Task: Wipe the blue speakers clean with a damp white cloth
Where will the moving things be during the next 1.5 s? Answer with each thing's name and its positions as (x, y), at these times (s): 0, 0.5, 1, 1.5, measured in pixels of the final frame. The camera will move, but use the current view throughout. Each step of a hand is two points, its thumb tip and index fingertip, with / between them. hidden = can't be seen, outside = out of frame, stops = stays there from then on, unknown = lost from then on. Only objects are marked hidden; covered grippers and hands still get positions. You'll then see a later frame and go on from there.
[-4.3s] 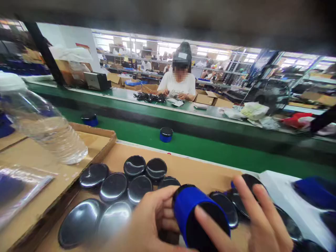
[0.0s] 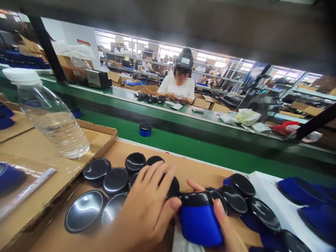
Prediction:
blue speaker with black cap: (200, 218) (187, 156) (176, 142) (176, 142)
left hand: (180, 201)/(179, 170) (142, 160)/(141, 149) (138, 157)/(140, 148) (144, 156)/(148, 150)
right hand: (211, 194)/(190, 183) (183, 152)/(190, 145) (148, 156)/(154, 150) (143, 170)/(144, 155)

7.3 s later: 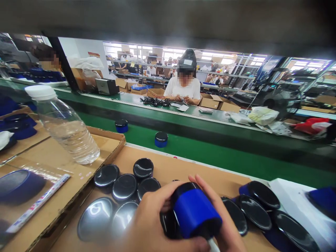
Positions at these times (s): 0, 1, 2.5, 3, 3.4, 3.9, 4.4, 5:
blue speaker with black cap: (196, 211) (201, 217) (195, 208) (203, 216) (203, 217) (202, 218) (197, 212) (207, 228)
left hand: (205, 251)/(191, 185) outside/(196, 198) (197, 236)/(193, 189) outside/(197, 192) outside/(196, 193) outside/(195, 193) (202, 248)/(199, 184) (184, 220)/(203, 193)
right hand: (208, 211)/(194, 180) (231, 215)/(223, 178) (214, 245)/(210, 189) (200, 220)/(196, 184) unknown

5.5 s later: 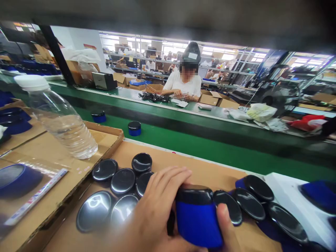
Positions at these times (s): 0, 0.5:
blue speaker with black cap: (198, 216) (196, 164)
left hand: (206, 245)/(192, 174) (193, 230)/(178, 178)
right hand: (219, 200)/(188, 184) (187, 169)/(192, 148)

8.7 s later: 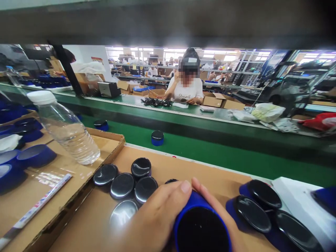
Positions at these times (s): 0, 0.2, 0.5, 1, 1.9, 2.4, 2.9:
blue speaker with black cap: (201, 224) (206, 225) (203, 222) (245, 214) hidden hidden hidden
blue speaker with black cap: (171, 182) (171, 182) (171, 182) (171, 182) (171, 182) (174, 195) (190, 219)
left hand: (186, 181)/(191, 188) (186, 183)/(193, 188) (187, 182)/(191, 186) (182, 181)/(178, 165) (161, 185)/(173, 184) (182, 199)/(172, 184) (177, 167)/(197, 180)

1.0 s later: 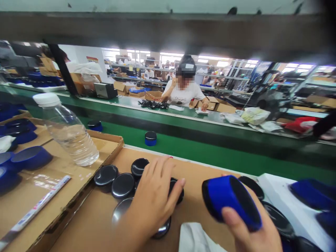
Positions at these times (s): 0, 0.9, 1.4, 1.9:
blue speaker with black cap: (231, 202) hidden outside hidden
blue speaker with black cap: (176, 190) (176, 190) (172, 191) (188, 204)
left hand: (179, 178)/(175, 165) (158, 184)/(170, 184) (178, 196)/(169, 183) (175, 165)/(192, 177)
right hand: (234, 191)/(229, 178) outside unknown

